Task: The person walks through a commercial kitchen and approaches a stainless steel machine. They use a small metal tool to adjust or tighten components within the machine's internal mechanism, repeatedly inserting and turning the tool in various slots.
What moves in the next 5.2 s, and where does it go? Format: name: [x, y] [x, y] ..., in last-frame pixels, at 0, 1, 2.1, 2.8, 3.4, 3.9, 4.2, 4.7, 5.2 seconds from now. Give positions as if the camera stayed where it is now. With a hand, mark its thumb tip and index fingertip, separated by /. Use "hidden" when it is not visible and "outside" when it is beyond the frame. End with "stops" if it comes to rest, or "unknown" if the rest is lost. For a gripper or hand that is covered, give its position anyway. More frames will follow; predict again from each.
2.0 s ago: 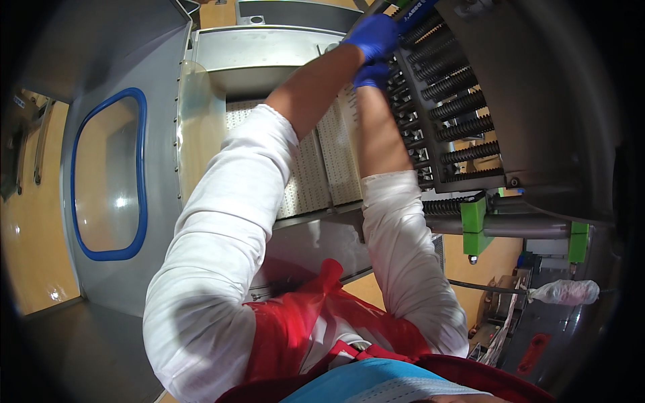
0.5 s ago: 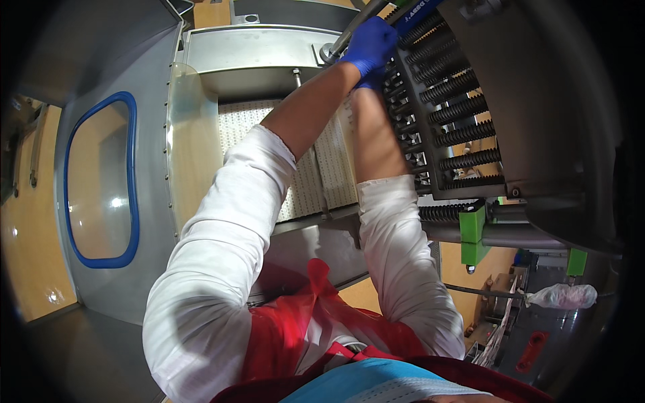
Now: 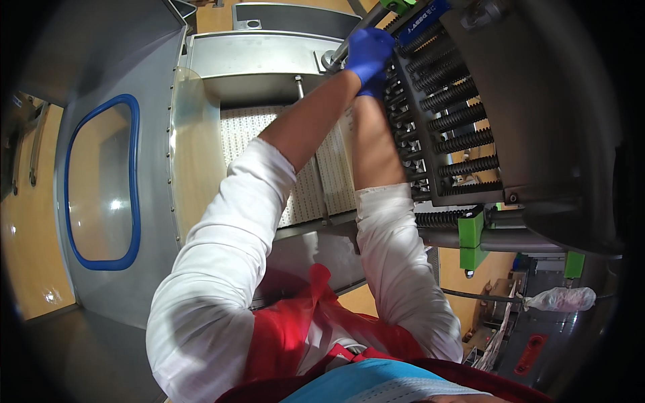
left hand: [395, 41]/[390, 41] [393, 40]/[393, 38] [394, 48]/[392, 46] [401, 46]/[399, 40] [390, 32]/[386, 34] [396, 44]/[386, 38] [405, 56]/[397, 44] stops

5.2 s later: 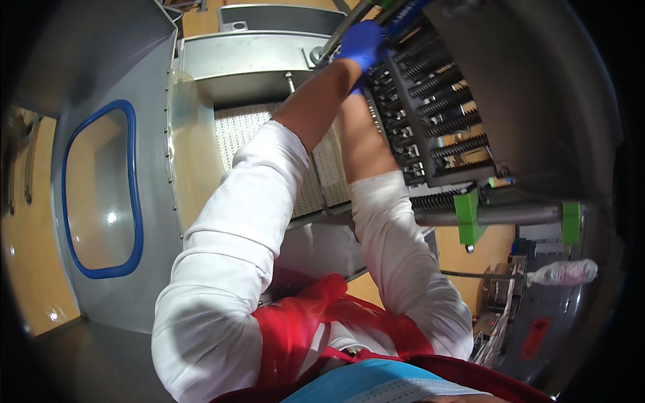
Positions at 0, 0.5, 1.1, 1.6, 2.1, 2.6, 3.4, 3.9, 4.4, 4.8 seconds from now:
small metal tool: hidden hidden hidden [450, 249] [476, 206] [455, 150] hidden hidden hidden hidden
left hand: [383, 44]/[379, 35] [327, 55]/[323, 49] [355, 219]/[350, 207] [317, 293]/[306, 294] [368, 273]/[365, 277] [426, 190]/[411, 181] [385, 167]/[368, 153] [294, 178]/[304, 164] [287, 175]/[294, 161] [318, 178]/[309, 165]
right hand: [351, 50]/[347, 48] [380, 285]/[382, 280] [427, 285]/[426, 284] [450, 249]/[448, 249] [476, 207]/[474, 205] [460, 148]/[452, 143] [408, 160]/[406, 153] [400, 154]/[397, 164] [430, 159]/[419, 147] [424, 165]/[415, 155]

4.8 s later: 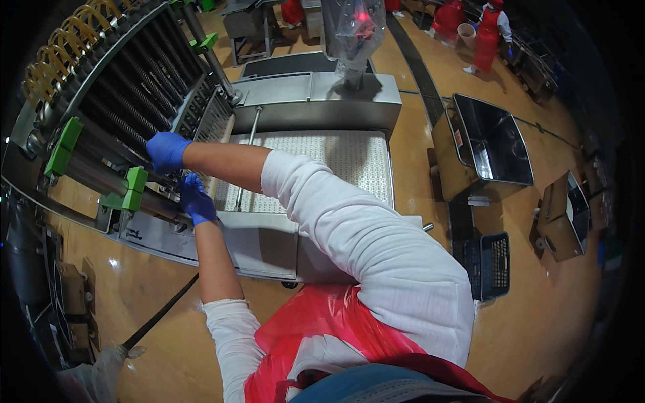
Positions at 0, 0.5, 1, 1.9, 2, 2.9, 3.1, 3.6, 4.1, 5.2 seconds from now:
left hand: [181, 184]/[186, 175] [179, 177]/[181, 166] [181, 175]/[189, 171] [183, 174]/[186, 171] [183, 174]/[186, 172] [192, 171]/[193, 166] [189, 172]/[194, 167] [185, 175]/[189, 170] [182, 173]/[189, 173] [182, 179]/[185, 169]
right hand: [158, 168]/[160, 161] [160, 172]/[160, 162] [163, 158]/[166, 151] [165, 151]/[156, 154] [165, 151]/[156, 154] [160, 157]/[167, 150] [166, 155]/[165, 150] [165, 153]/[157, 153] [167, 150]/[158, 156] [161, 158]/[158, 156]

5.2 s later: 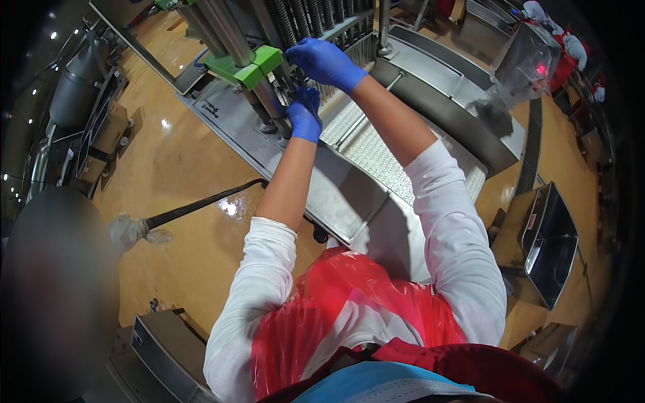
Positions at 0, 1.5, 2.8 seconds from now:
small metal tool: [287, 56] [225, 273] [260, 122]
left hand: [296, 91]/[304, 85] [264, 326]/[263, 323] [197, 197]/[199, 203]
right hand: [295, 61]/[292, 57] [227, 279]/[222, 273] [251, 131]/[261, 126]

